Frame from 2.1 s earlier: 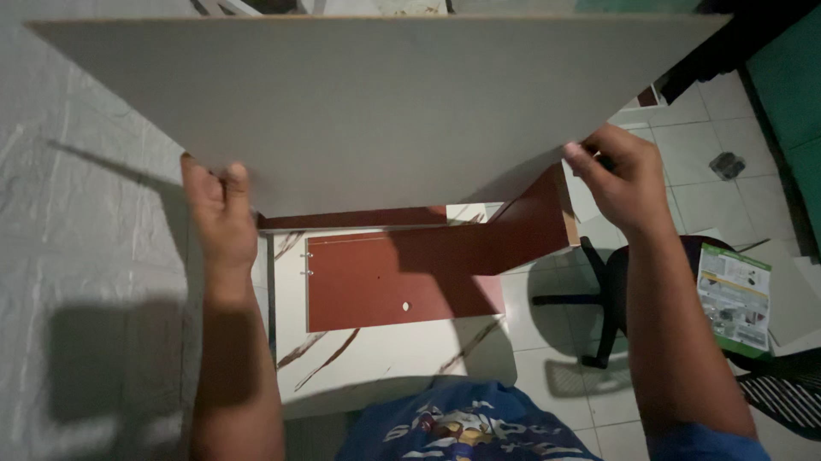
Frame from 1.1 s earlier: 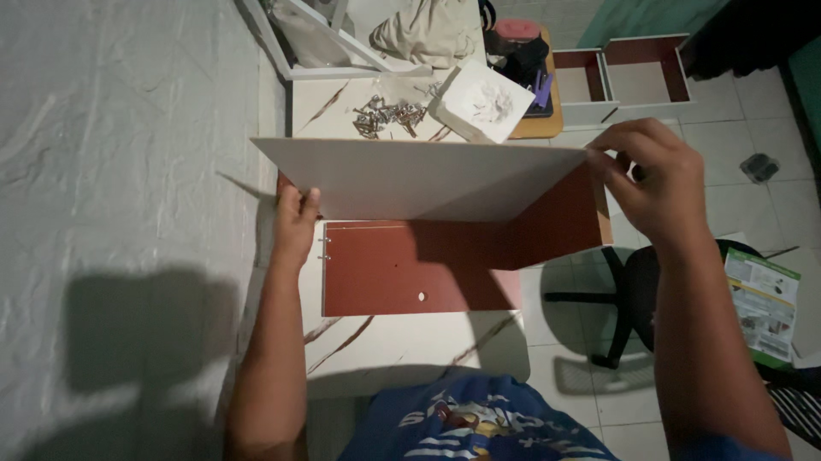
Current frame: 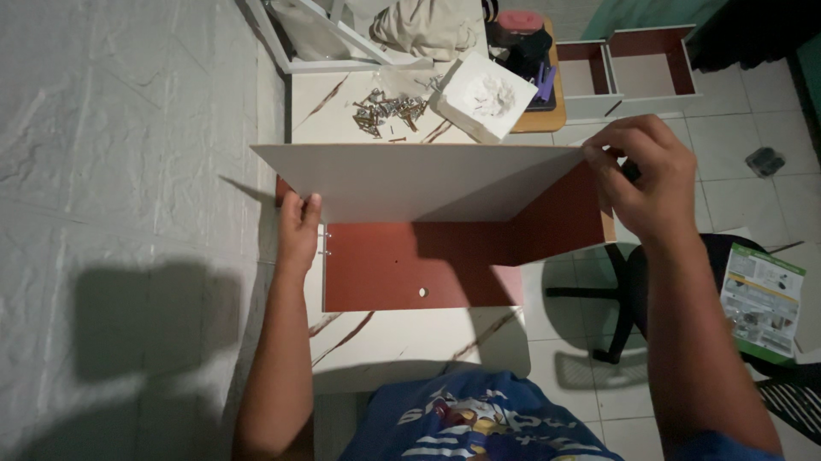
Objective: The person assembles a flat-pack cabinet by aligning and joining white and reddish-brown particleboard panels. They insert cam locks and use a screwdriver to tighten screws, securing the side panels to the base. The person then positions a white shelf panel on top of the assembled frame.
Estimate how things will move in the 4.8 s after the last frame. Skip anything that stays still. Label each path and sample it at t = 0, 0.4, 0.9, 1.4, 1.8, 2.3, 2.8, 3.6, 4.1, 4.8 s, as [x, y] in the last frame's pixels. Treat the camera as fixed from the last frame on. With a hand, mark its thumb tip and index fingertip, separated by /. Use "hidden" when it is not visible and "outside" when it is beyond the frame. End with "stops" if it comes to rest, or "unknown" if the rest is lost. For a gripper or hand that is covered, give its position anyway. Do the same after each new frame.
thin white back panel: [417, 182] [416, 182] [419, 185] [419, 191] [419, 191] [419, 191] [419, 191] [391, 179] [271, 111] [398, 58]
L-shaped reddish-brown cabinet frame: [453, 261] [453, 261] [453, 261] [453, 261] [452, 265] [451, 267] [443, 271] [468, 287] stops
black screwdriver: [629, 168] hidden hidden hidden hidden hidden hidden hidden hidden [720, 105]
left hand: [317, 197]/[317, 197] [315, 199]/[315, 195] [321, 204]/[319, 208] [323, 219]/[323, 213] [324, 239]/[324, 229] [326, 239]/[328, 226] [334, 222]/[309, 202] [260, 187]/[255, 175] [127, 172]/outside [228, 128]/[242, 138]
right hand: [590, 150]/[593, 148] [586, 151]/[597, 143] [604, 139]/[596, 139] [622, 153]/[607, 142] [570, 241]/[569, 247] [551, 255]/[555, 262] [590, 225]/[586, 226] [577, 227]/[608, 172] [591, 126]/[588, 116] [680, 58]/[671, 68]

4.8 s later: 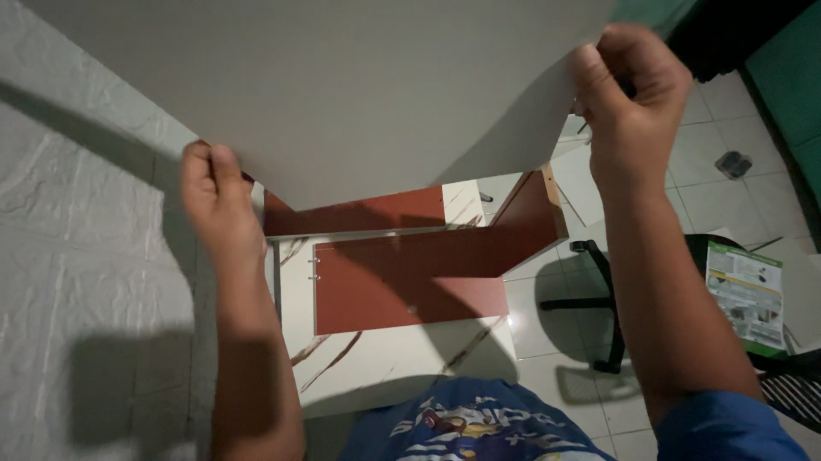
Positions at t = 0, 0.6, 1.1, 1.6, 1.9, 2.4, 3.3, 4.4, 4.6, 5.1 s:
thin white back panel: [359, 77] [360, 85] [305, 83] [316, 99] [331, 104] [365, 105] [407, 156] [413, 177] [420, 185] [415, 196]
black screwdriver: [626, 87] hidden hidden [595, 149] [592, 160] [593, 161] hidden hidden hidden hidden
left hand: [220, 149]/[232, 158] [221, 145]/[234, 150] [70, 123]/[76, 87] [90, 53]/[109, 36] [109, 44]/[140, 37] [162, 29]/[177, 44] [367, 91]/[372, 87] [373, 137]/[378, 134] [375, 147]/[384, 143] [379, 158]/[384, 156]
right hand: [586, 53]/[583, 62] [583, 56]/[579, 61] [587, 66]/[600, 31] [554, 146]/[554, 144] [545, 158]/[546, 153] [551, 158]/[547, 152] [562, 152]/[569, 154] [561, 152]/[549, 161] [558, 152]/[546, 159] [556, 152]/[540, 142]

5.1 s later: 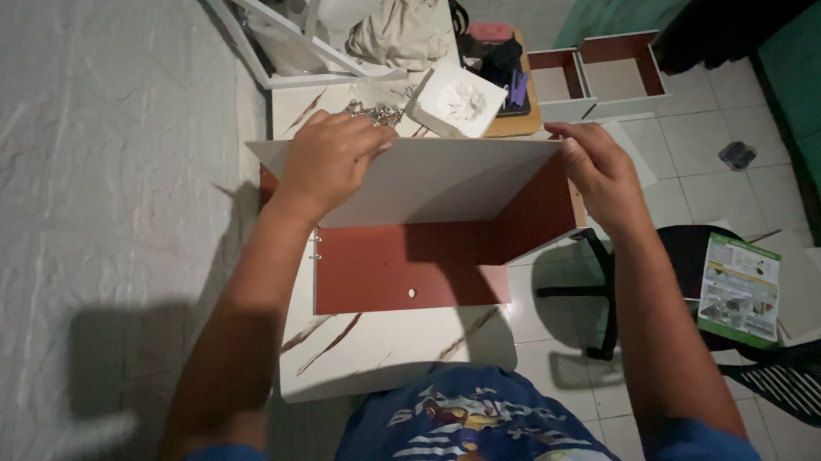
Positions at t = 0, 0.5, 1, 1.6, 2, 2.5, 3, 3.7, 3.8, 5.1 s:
L-shaped reddish-brown cabinet frame: [441, 261] [441, 261] [441, 261] [440, 262] [442, 260] [440, 257] [439, 252] [438, 247] [437, 245] [438, 228]
grooved reddish-brown side panel: [267, 183] [267, 183] [267, 183] [267, 183] [267, 183] [267, 183] [267, 183] [344, 158] [350, 161] [354, 143]
left hand: [381, 141]/[386, 139] [356, 140]/[341, 98] [301, 225]/[301, 220] [331, 244]/[320, 227] [329, 242]/[320, 226] [325, 245]/[316, 228] [323, 254]/[310, 239] [293, 176]/[282, 146] [309, 188]/[300, 145] [337, 187]/[341, 144]
right hand: [565, 141]/[549, 130] [565, 138]/[548, 133] [563, 139]/[545, 133] [600, 142]/[563, 137] [532, 246]/[526, 255] [518, 241]/[515, 256] [509, 228]/[510, 239] [515, 232]/[517, 246] [517, 231]/[517, 245] [524, 238]/[517, 248]

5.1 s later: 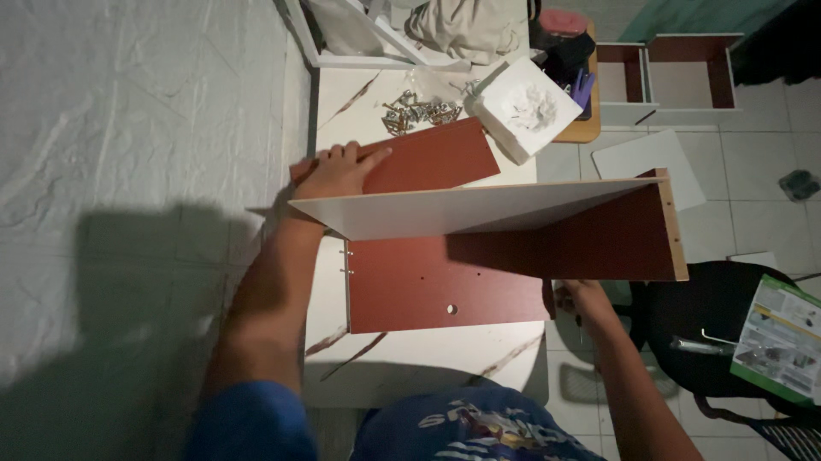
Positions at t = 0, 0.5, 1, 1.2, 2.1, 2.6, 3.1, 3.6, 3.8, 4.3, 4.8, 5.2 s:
thin white back panel: [455, 211] [455, 211] [455, 211] [455, 211] [455, 211] [455, 211] [414, 215] stops
L-shaped reddish-brown cabinet frame: [485, 275] [483, 280] [493, 386] stops
grooved reddish-brown side panel: [404, 164] [409, 201] hidden [346, 308] hidden hidden hidden hidden hidden hidden hidden hidden
left hand: [375, 199]/[385, 151] [341, 199]/[367, 102] [263, 171]/outside [299, 318]/[324, 33] [307, 297]/[221, 261] [144, 333]/[67, 322] [139, 293]/[27, 276] [63, 317]/outside [54, 351]/outside [68, 323]/outside [158, 326]/[82, 312] [244, 244]/[175, 213]
right hand: [566, 274]/[556, 282] [561, 278]/[553, 284] [817, 223]/[794, 213] [735, 225]/[667, 205] [484, 263]/[450, 290] [429, 264]/[434, 193] [424, 222]/[426, 170] [420, 227]/[420, 177] [420, 229]/[420, 176] [421, 231]/[421, 176] [425, 227]/[419, 180] [430, 225]/[423, 176]

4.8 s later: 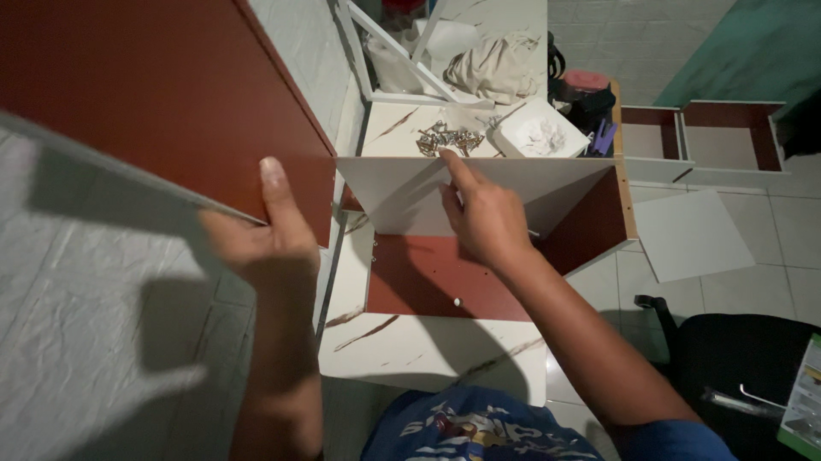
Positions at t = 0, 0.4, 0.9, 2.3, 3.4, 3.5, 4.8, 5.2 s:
thin white back panel: [439, 196] [439, 193] [442, 196] [442, 194] [442, 195] [441, 196] [476, 205] [476, 205]
grooved reddish-brown side panel: [186, 102] [282, 86] [273, 132] [323, 189] [313, 190] [309, 190] [259, 208] [445, 103]
black screwdriver: hidden hidden hidden hidden hidden hidden [532, 302] [586, 255]
left hand: [270, 173]/[232, 157] [320, 156]/[283, 129] [323, 202]/[304, 183] [351, 231]/[342, 223] [341, 231]/[329, 225] [338, 233]/[331, 230] [264, 265]/[258, 233] [324, 189]/[349, 179]
right hand: [445, 189]/[444, 150] [449, 187]/[447, 146] [451, 187]/[448, 149] [449, 187]/[445, 150] [451, 188]/[446, 150] [450, 188]/[444, 152] [513, 272]/[498, 246] [628, 269]/[635, 257]

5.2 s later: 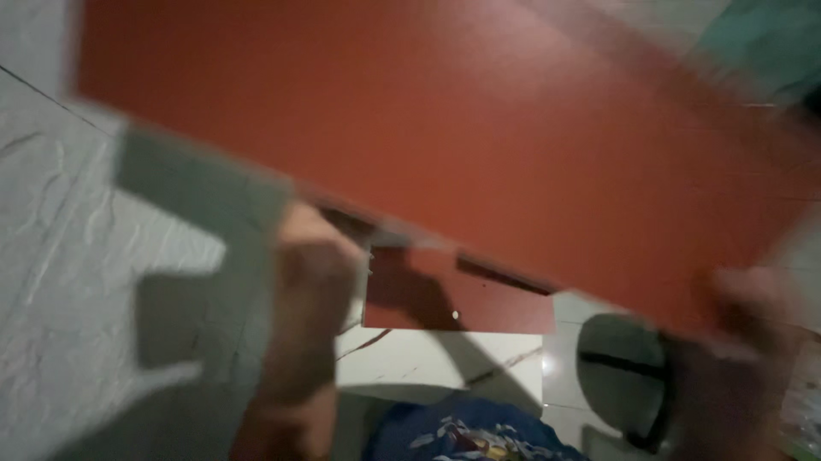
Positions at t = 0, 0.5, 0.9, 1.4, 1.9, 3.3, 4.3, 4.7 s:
grooved reddish-brown side panel: [449, 134] [657, 114] [558, 154] [566, 155] [540, 184] [453, 212] [424, 222] [424, 219]
grooved reddish-brown side panel: hidden [410, 200] [413, 206] [411, 192] [412, 29] outside outside outside
black screwdriver: [593, 281] [643, 231] [675, 200] [670, 216] hidden [556, 228] [543, 236] hidden
left hand: [327, 236]/[353, 222] [360, 181]/[359, 186] [403, 239]/[423, 179] [411, 229]/[428, 171] [405, 121]/[378, 24] [424, 82]/outside [429, 84]/outside [436, 88]/outside
right hand: [636, 297]/[642, 284] [719, 223]/[737, 223] [655, 165]/[659, 174] [663, 179]/[656, 186] [634, 189]/[628, 196] [533, 214]/[535, 221] [501, 222]/[504, 233] [499, 212]/[496, 197]

